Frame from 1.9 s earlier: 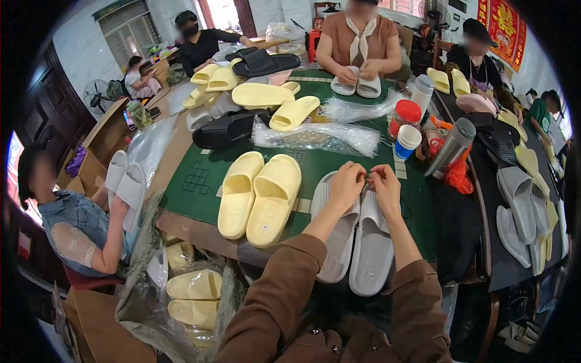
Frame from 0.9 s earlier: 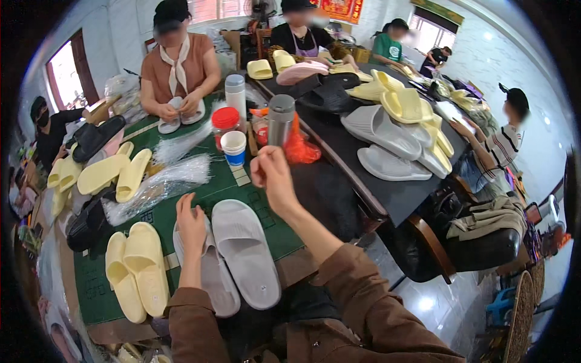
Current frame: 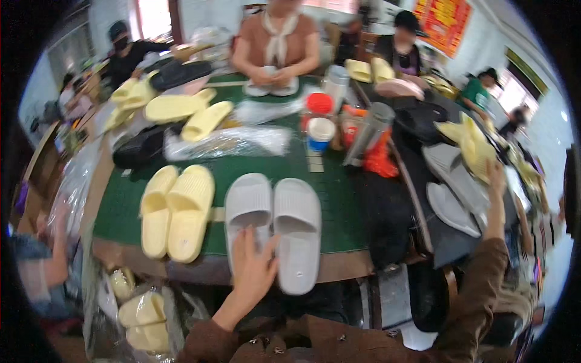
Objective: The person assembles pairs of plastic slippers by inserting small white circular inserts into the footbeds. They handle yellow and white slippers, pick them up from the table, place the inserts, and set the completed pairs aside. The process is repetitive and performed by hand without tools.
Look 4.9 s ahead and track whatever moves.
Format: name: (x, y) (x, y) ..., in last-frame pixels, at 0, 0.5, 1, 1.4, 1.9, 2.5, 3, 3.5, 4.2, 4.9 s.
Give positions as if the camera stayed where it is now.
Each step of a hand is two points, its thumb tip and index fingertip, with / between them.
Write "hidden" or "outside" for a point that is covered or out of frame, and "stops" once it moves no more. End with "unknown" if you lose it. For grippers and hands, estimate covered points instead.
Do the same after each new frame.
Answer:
pair of light grey slippers: (273, 232) (254, 220) (170, 221) (159, 217) stops
pair of yellow slippers: (478, 150) (508, 131) (329, 189) (282, 203) (286, 209) (288, 233) stops
clear plastic tie: hidden hidden hidden hidden hidden hidden hidden (306, 219) (287, 229) (292, 239)
left hand: (271, 259)/(267, 237) (258, 226)/(254, 211) (167, 227)/(164, 210) (181, 226)/(171, 208) (264, 224)/(245, 195) (248, 227)/(261, 197) (257, 229)/(259, 198) (276, 231)/(274, 201) (205, 229)/(217, 217) (273, 251)/(270, 241)
right hand: (482, 157)/(485, 158) (537, 143)/(536, 133) (455, 154)/(440, 148) (283, 211)/(283, 200) (315, 185)/(319, 174) (330, 227)/(334, 200) (343, 227)/(342, 214) (341, 214)/(329, 213) (364, 214)/(358, 212) (314, 243)/(315, 231)

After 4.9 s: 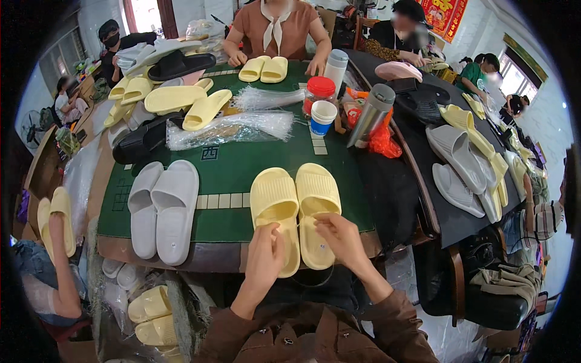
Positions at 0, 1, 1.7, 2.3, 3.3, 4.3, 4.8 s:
clear plastic tie: (298, 223) hidden hidden hidden (315, 215) (292, 182) (297, 169)
left hand: (279, 236)/(276, 226) (305, 213)/(291, 209) (315, 227)/(293, 215) (307, 225)/(292, 213) (307, 209)/(291, 214) (307, 208)/(292, 207) (297, 219)/(283, 209)
right hand: (320, 226)/(320, 215) (302, 201)/(301, 203) (302, 198)/(298, 208) (305, 206)/(304, 203) (331, 202)/(328, 206) (285, 165)/(284, 166) (296, 154)/(295, 157)

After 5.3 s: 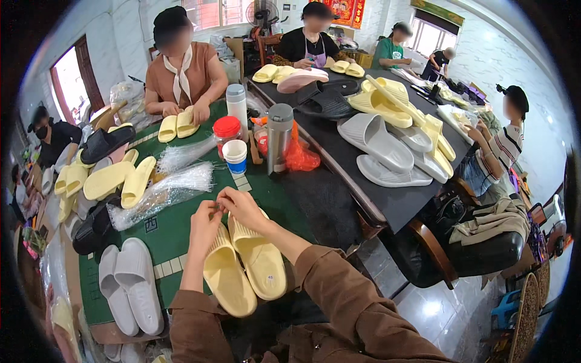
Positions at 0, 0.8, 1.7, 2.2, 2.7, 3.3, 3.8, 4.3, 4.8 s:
pair of yellow slippers: (243, 260) (243, 260) (243, 260) (243, 260) (243, 260) (238, 255) (204, 265) (108, 291) (106, 291)
pair of light grey slippers: (381, 142) (381, 142) (381, 142) (381, 142) (381, 142) (372, 140) (397, 133) (414, 125) (270, 208)
left hand: (217, 213)/(216, 208) (219, 213)/(220, 213) (219, 212)/(219, 211) (210, 215)/(211, 213) (211, 216)/(212, 211) (249, 275)/(240, 256) (208, 276)/(199, 259) (111, 293)/(105, 279) (130, 293)/(122, 285)
right hand: (219, 201)/(221, 201) (222, 208)/(218, 205) (223, 207)/(224, 207) (238, 185)/(238, 187) (364, 143)/(361, 145) (384, 134)/(390, 131) (412, 124)/(412, 120) (434, 116)/(427, 110) (293, 182)/(285, 178)

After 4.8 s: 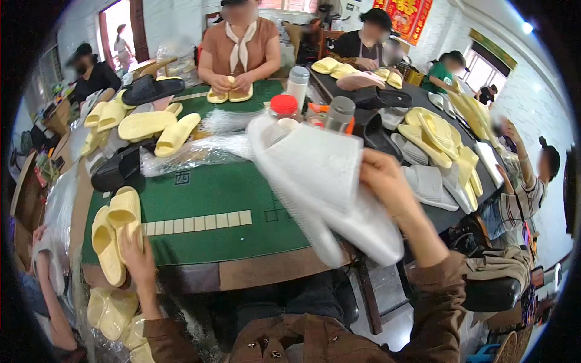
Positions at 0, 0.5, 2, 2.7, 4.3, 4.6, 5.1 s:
pair of light grey slippers: (322, 189) (215, 244) (265, 237) stops
clear plastic tie: hidden hidden hidden (264, 233) (277, 294) (302, 292) (275, 255)
left hand: (142, 241)/(136, 230) (169, 240)/(171, 231) (243, 224)/(251, 201) (246, 235)/(257, 210) (228, 244)/(229, 237) (258, 265)/(255, 254) (266, 256)/(256, 248)
right hand: (351, 170)/(342, 165) (232, 235)/(229, 222) (313, 210)/(309, 193) (306, 231)/(280, 225) (317, 306)/(300, 292) (322, 246)/(320, 244) (287, 237)/(288, 222)

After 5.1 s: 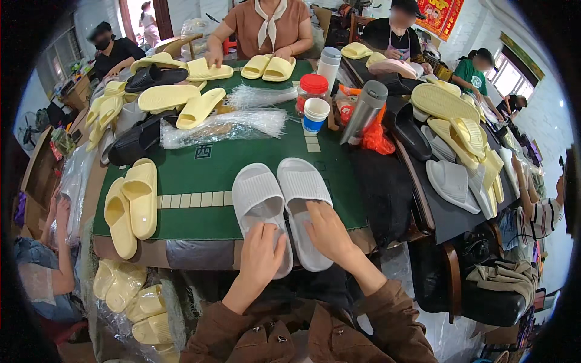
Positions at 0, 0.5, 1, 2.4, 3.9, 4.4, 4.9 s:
clear plastic tie: (294, 238) (295, 224) hidden (290, 174) (281, 157) (279, 157) (277, 154)
left hand: (284, 238)/(275, 229) (299, 235)/(270, 196) (297, 216)/(277, 198) (296, 212)/(281, 204) (279, 160)/(279, 156) (274, 157)/(274, 158) (272, 157)/(271, 156)
right hand: (309, 220)/(310, 204) (294, 206)/(297, 202) (293, 203)/(295, 203) (284, 148)/(285, 146) (284, 157)/(282, 153) stops

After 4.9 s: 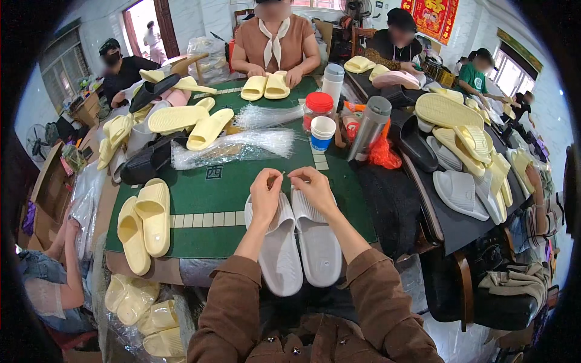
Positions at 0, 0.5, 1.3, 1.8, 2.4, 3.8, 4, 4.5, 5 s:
pair of light grey slippers: (294, 238) (294, 238) (294, 238) (294, 238) (294, 238) (295, 232) (292, 233) (283, 232) (170, 225)
pair of light grey slippers: (459, 193) (459, 193) (459, 193) (459, 193) (457, 191) (457, 184) (455, 182) (488, 162) (361, 208)
left hand: (281, 177)/(280, 177) (281, 180)/(280, 181) (275, 180)/(275, 178) (268, 180)/(269, 173) (274, 196)/(280, 184) (303, 244)/(297, 220) (301, 245)/(295, 221) (288, 244)/(284, 222) (168, 228)/(165, 214)
right hand: (294, 178)/(291, 175) (292, 181)/(289, 176) (306, 166)/(302, 165) (377, 168)/(375, 169) (472, 189)/(474, 192) (466, 165)/(461, 163) (465, 167)/(461, 166) (472, 174)/(472, 171) (373, 196)/(365, 197)

